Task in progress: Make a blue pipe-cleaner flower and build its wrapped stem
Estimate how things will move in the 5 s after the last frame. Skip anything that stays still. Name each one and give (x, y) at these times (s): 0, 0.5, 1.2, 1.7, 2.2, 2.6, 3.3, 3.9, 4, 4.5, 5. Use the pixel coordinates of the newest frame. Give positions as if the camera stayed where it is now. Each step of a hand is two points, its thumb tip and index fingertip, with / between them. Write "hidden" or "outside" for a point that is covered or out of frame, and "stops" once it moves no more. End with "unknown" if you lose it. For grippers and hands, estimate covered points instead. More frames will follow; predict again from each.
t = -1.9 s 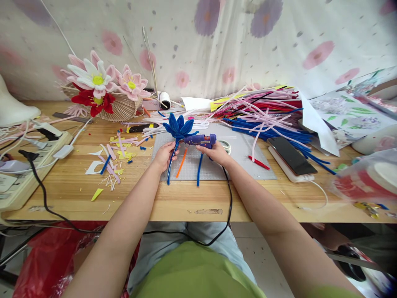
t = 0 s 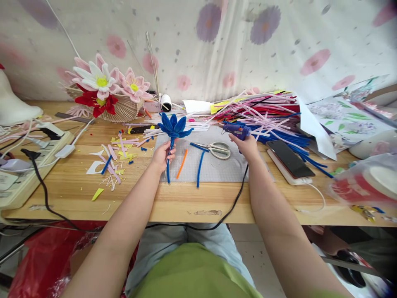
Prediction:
blue pipe-cleaner flower: (174, 130) (167, 128) (167, 129) (167, 129) (167, 129) (167, 130) (166, 131) (163, 131) (163, 131) (164, 131) (171, 136)
blue pipe-cleaner length: (200, 168) (200, 168) (184, 159) (181, 166) (180, 168) (181, 169) (185, 167) (186, 170) (188, 170) (190, 169) (179, 173)
left hand: (172, 141)/(176, 140) (166, 137)/(172, 137) (170, 138)/(174, 137) (171, 139)/(176, 139) (170, 137)/(177, 141) (172, 139)/(177, 140) (174, 138)/(178, 142) (171, 138)/(175, 144) (170, 137)/(175, 143) (176, 141)/(178, 145) (180, 146)/(179, 150)
right hand: (229, 135)/(232, 139) (219, 150)/(227, 153) (180, 146)/(181, 146) (174, 148)/(175, 149) (174, 151)/(176, 150) (173, 151)/(176, 150) (173, 148)/(177, 150) (172, 148)/(173, 154) (173, 148)/(175, 153) (176, 149)/(178, 154) (183, 145)/(183, 141)

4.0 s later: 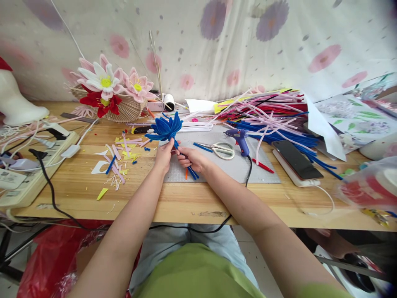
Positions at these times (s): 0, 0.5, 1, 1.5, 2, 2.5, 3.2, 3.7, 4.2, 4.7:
blue pipe-cleaner flower: (166, 131) (168, 131) (175, 136) (179, 137) (175, 139) (176, 138) (176, 132) (176, 130) (179, 130) (188, 127)
blue pipe-cleaner length: (192, 171) (194, 170) (183, 174) (182, 176) (194, 171) (191, 174) (187, 173) (181, 171) (177, 173) (179, 174)
left hand: (174, 137)/(179, 144) (180, 142)/(182, 145) (183, 146)/(182, 150) (185, 149)/(185, 152) (183, 147)/(188, 145) (184, 148)/(184, 145) (176, 138)/(185, 137) (180, 136)/(180, 138) (182, 137)/(179, 140) (190, 137)/(185, 133)
right hand: (177, 148)/(179, 153) (180, 150)/(181, 154) (187, 145)/(186, 141) (191, 143)/(191, 142) (190, 141)/(191, 141) (193, 138)/(194, 139) (195, 134)/(197, 135) (192, 135)/(195, 137) (192, 135)/(195, 137) (191, 137)/(190, 138)

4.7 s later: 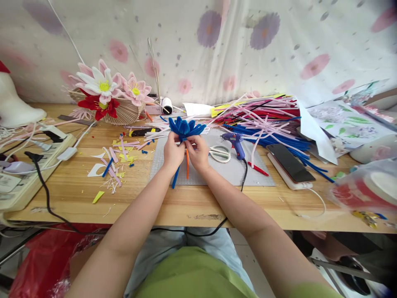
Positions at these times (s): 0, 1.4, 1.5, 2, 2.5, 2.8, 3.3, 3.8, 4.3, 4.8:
purple hot glue gun: (234, 142) (234, 142) (234, 142) (234, 142) (234, 142) (234, 142) (234, 142) (234, 142) (235, 137) (213, 134)
blue pipe-cleaner length: (176, 177) (200, 165) (201, 164) (201, 163) (201, 165) (203, 165) (203, 168) (202, 167) (198, 167) (197, 167)
left hand: (187, 141)/(182, 137) (193, 136)/(192, 135) (194, 137)/(193, 135) (196, 136)/(192, 133) (196, 136)/(194, 134) (195, 137)/(193, 135) (192, 137)/(193, 135) (190, 137)/(191, 134) (186, 137)/(189, 134) (184, 139)/(187, 136)
right hand: (187, 141)/(187, 142) (193, 131)/(196, 134) (194, 132)/(196, 135) (195, 133)/(195, 134) (197, 133)/(196, 134) (196, 132)/(196, 134) (199, 128)/(199, 133) (230, 152)/(228, 158) (228, 142)/(232, 144) (206, 141)/(205, 141)

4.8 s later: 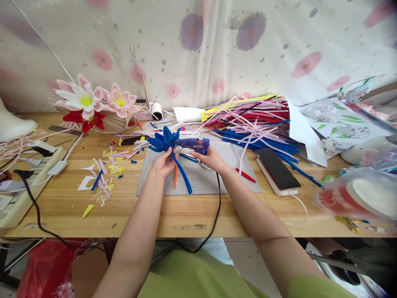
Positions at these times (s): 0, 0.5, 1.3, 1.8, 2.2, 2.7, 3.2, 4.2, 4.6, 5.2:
purple hot glue gun: (197, 145) (193, 144) (195, 143) (195, 143) (197, 141) (230, 138) (224, 146) stops
left hand: (171, 149)/(174, 146) (171, 149)/(173, 146) (172, 150)/(174, 148) (172, 149)/(175, 146) (172, 149)/(175, 146) (172, 149)/(175, 145) (172, 149)/(176, 145) (176, 150)/(179, 147) (179, 149)/(178, 146) (181, 150)/(179, 148)
right hand: (190, 153)/(191, 151) (187, 152)/(187, 148) (188, 153)/(189, 151) (189, 152)/(190, 149) (191, 150)/(193, 151) (223, 144)/(222, 148) (222, 154)/(230, 150) (182, 140)/(181, 142) (181, 141)/(180, 143) (181, 144)/(188, 141)

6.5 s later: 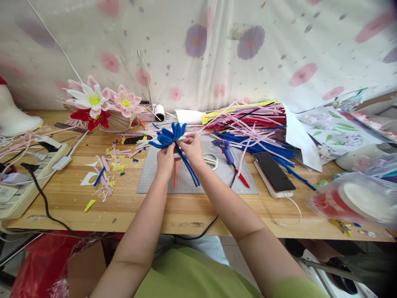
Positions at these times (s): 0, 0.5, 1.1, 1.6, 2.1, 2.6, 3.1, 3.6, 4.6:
blue pipe-cleaner flower: (169, 137) (169, 138) (163, 139) (165, 140) (167, 140) (166, 140) (165, 140) (165, 141) (157, 146)
blue pipe-cleaner length: (192, 171) (181, 173) (181, 178) (177, 181) stops
left hand: (175, 142)/(179, 145) (173, 143)/(174, 147) (163, 144)/(170, 143) (164, 147)/(173, 146) (166, 148)/(172, 148) (166, 146)/(169, 149) (165, 146)/(168, 149) (166, 147)/(170, 149) (160, 151)/(163, 150)
right hand: (177, 140)/(187, 137) (175, 142)/(184, 140) (182, 143)/(187, 142) (191, 148)/(191, 152) (178, 146)/(179, 148) (174, 148)/(174, 149) (173, 145)/(172, 148) (173, 146)/(173, 148) (197, 155)/(196, 157)

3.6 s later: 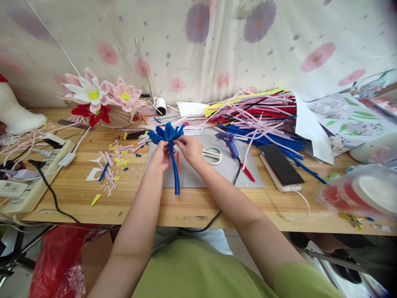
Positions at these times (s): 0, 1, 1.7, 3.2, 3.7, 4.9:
blue pipe-cleaner flower: (167, 135) (159, 141) (171, 142) (168, 141) (162, 140) (161, 140)
blue pipe-cleaner length: (177, 176) (177, 176) (173, 185) (176, 183) (176, 181) (168, 179)
left hand: (168, 141)/(172, 143) (162, 146)/(165, 144) (171, 148)/(174, 151) (169, 149)/(171, 151) (163, 147)/(168, 148) (160, 145)/(166, 147)
right hand: (175, 140)/(175, 142) (200, 149)/(199, 151) (177, 150)/(185, 140) (172, 149)/(182, 137) (170, 147)/(181, 135) (176, 146)/(175, 137)

